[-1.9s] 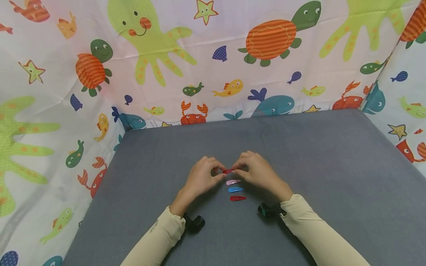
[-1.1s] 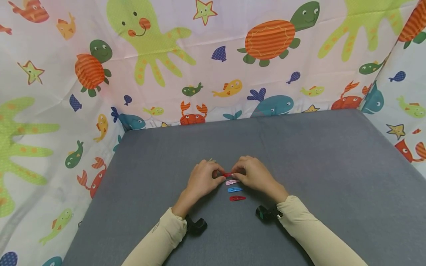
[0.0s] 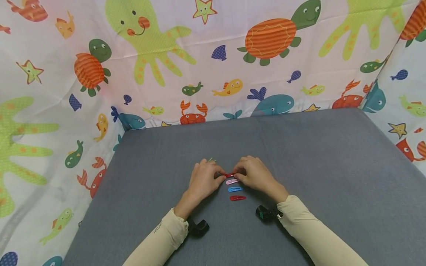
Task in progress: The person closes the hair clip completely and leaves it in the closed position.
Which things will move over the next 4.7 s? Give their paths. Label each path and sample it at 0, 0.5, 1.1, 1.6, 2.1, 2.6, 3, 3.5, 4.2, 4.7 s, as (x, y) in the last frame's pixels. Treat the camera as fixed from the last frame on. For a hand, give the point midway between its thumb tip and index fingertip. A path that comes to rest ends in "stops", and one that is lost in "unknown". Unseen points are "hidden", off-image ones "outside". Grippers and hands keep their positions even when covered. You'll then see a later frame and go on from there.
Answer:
left hand: (228, 176) (228, 176) (223, 170) (211, 169) (206, 170) (205, 170) (206, 171) (206, 171) (206, 171) (211, 168)
right hand: (235, 174) (235, 174) (234, 172) (232, 171) (225, 167) (218, 167) (216, 170) (215, 170) (215, 171) (221, 167)

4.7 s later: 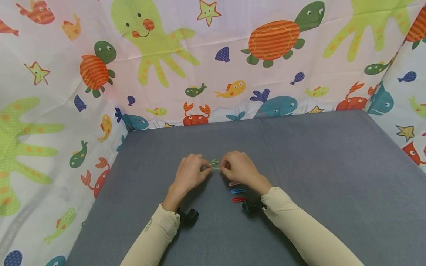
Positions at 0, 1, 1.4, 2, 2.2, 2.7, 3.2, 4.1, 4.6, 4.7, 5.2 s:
light green snap hair clip: (216, 168) (226, 169) (228, 169) (229, 169) (230, 173) (231, 174) (232, 176) (233, 170) (232, 170) (232, 169) (231, 167)
left hand: (214, 169) (226, 171) (227, 170) (229, 171) (230, 174) (230, 176) (231, 178) (232, 171) (230, 170) stops
right hand: (223, 169) (235, 169) (233, 167) (233, 171) (234, 174) (234, 177) (234, 180) (235, 173) (234, 173) (235, 172) (237, 166)

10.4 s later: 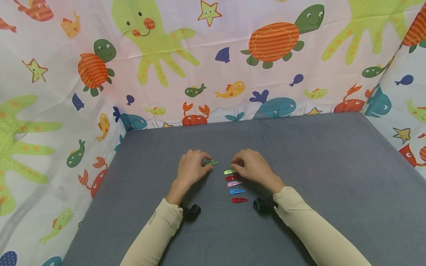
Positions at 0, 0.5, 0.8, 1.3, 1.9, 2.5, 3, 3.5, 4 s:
light green snap hair clip: (211, 163) (211, 163) (211, 164) (212, 164) (211, 164) (213, 163) (216, 162) (219, 162) (222, 162)
right hand: (233, 166) (228, 162) (224, 162) (219, 162) (218, 162) (218, 162) (223, 162) (226, 162) (229, 164)

